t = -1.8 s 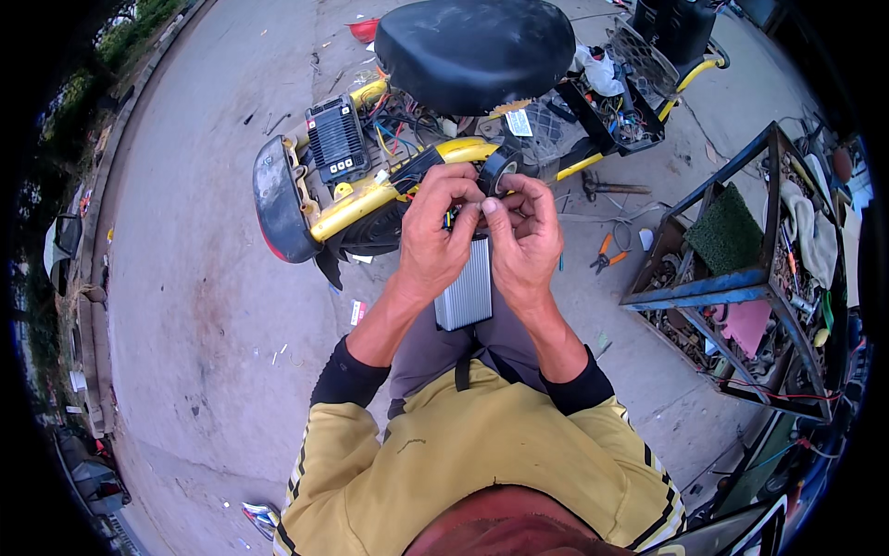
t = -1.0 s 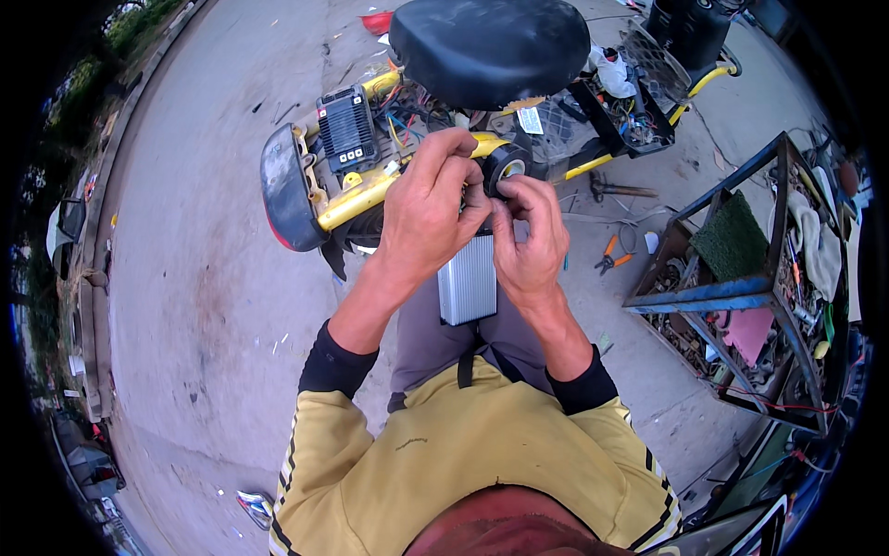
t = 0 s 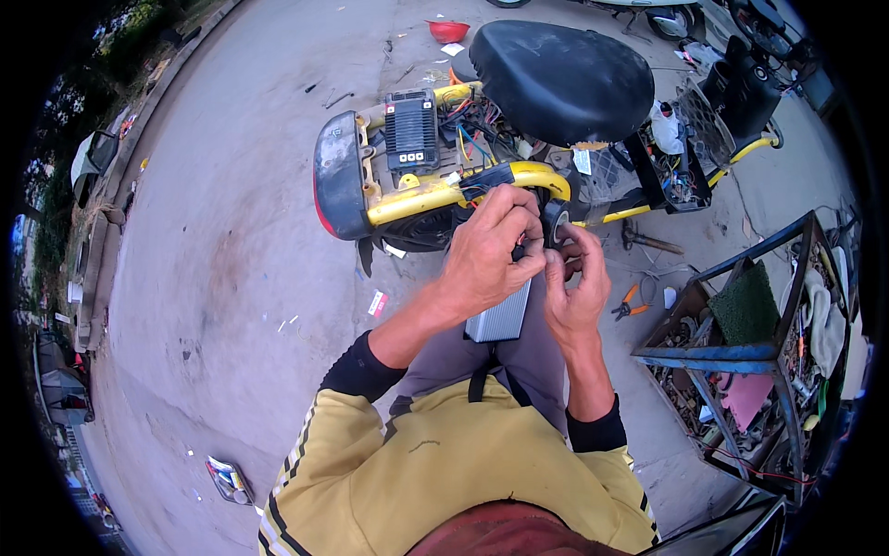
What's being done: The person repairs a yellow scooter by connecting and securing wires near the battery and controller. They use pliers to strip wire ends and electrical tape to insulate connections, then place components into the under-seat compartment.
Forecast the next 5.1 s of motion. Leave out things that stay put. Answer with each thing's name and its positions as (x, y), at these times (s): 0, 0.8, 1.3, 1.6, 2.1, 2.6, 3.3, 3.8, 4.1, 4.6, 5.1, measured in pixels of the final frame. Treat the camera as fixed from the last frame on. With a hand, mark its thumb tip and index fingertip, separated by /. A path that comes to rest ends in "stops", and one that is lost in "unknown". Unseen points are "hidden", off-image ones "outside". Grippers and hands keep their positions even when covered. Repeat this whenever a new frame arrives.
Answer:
black electrical tape roll: (556, 224) (566, 185) (579, 111) (577, 102) (560, 125) (575, 46) (576, 60) stops
bundle of colored wires with connectors: (528, 246) (529, 222) (516, 220) (516, 220) (516, 220) (516, 220) (476, 192) (483, 191) stops
left hand: (532, 247)/(528, 234) (514, 220)/(508, 213) (547, 174)/(486, 131) (538, 147)/(538, 104) (534, 168)/(542, 155) (473, 130)/(475, 114) (468, 176)/(479, 159) (473, 167)/(481, 145) (475, 172)/(482, 148) (475, 150)/(478, 144) (466, 151)/(475, 148)
right hand: (549, 254)/(561, 230) (563, 212)/(573, 189) (566, 149)/(582, 124) (566, 143)/(578, 115) (563, 167)/(572, 137) (578, 70)/(582, 57) (480, 189)/(482, 177) (481, 185)/(490, 179) (483, 188)/(488, 181) stops

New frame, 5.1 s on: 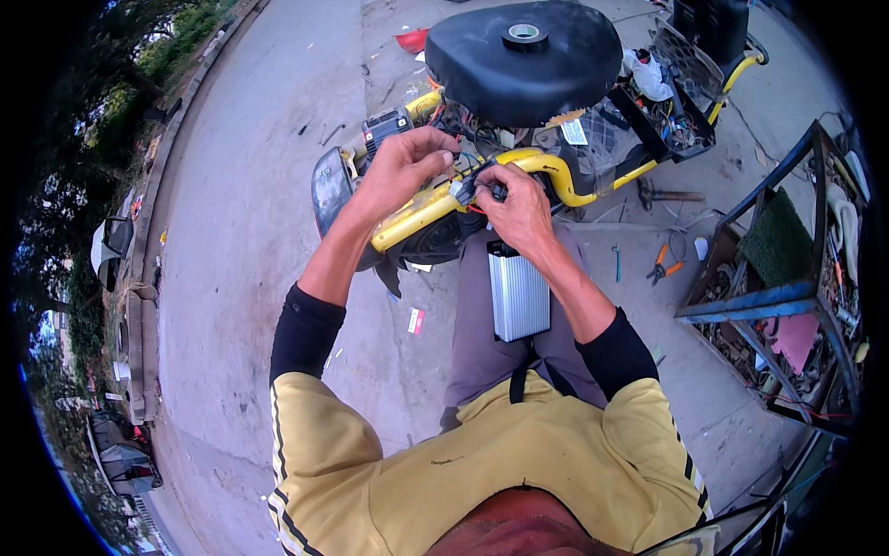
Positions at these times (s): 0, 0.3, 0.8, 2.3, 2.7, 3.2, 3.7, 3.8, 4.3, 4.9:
left hand: (448, 158)/(457, 152) (450, 170)/(464, 148) (466, 174)/(472, 169) (463, 184)/(467, 172) (460, 181)/(467, 173) (451, 185)/(458, 178) (447, 183)/(458, 171) (449, 183)/(459, 170) (459, 172)/(459, 163) (462, 174)/(461, 163)

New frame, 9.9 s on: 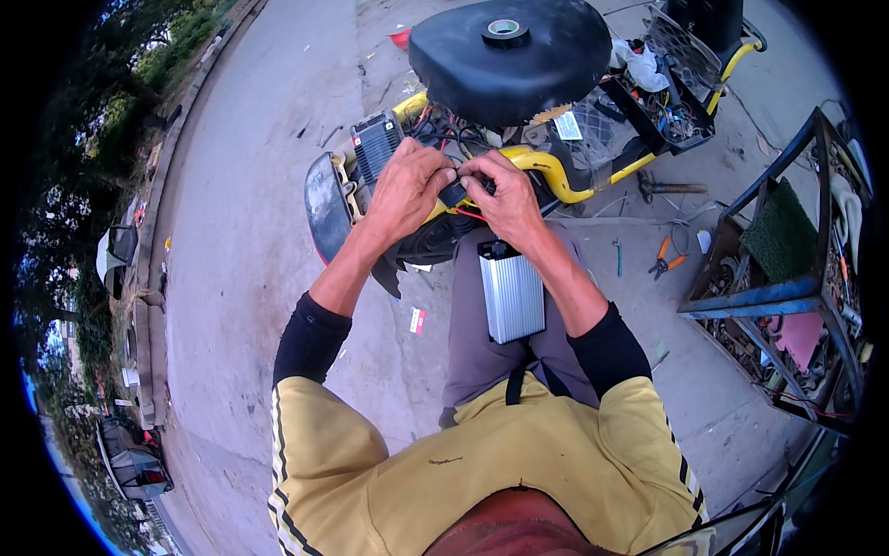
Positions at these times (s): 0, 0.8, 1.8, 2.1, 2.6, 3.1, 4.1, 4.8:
bundle of colored wires with connectors: (458, 196) (459, 199) (462, 199) (461, 198) (461, 200) (461, 198) (474, 207) (462, 199)
left hand: (449, 175)/(447, 167) (449, 182)/(450, 175) (449, 185)/(449, 176) (449, 187)/(458, 166) (450, 191)/(453, 171) (449, 182)/(454, 175) (466, 206)/(465, 206) (443, 205)/(433, 190)
right hand: (465, 181)/(465, 174) (468, 183)/(469, 174) (471, 202)/(472, 184) (472, 193)/(473, 180) stops

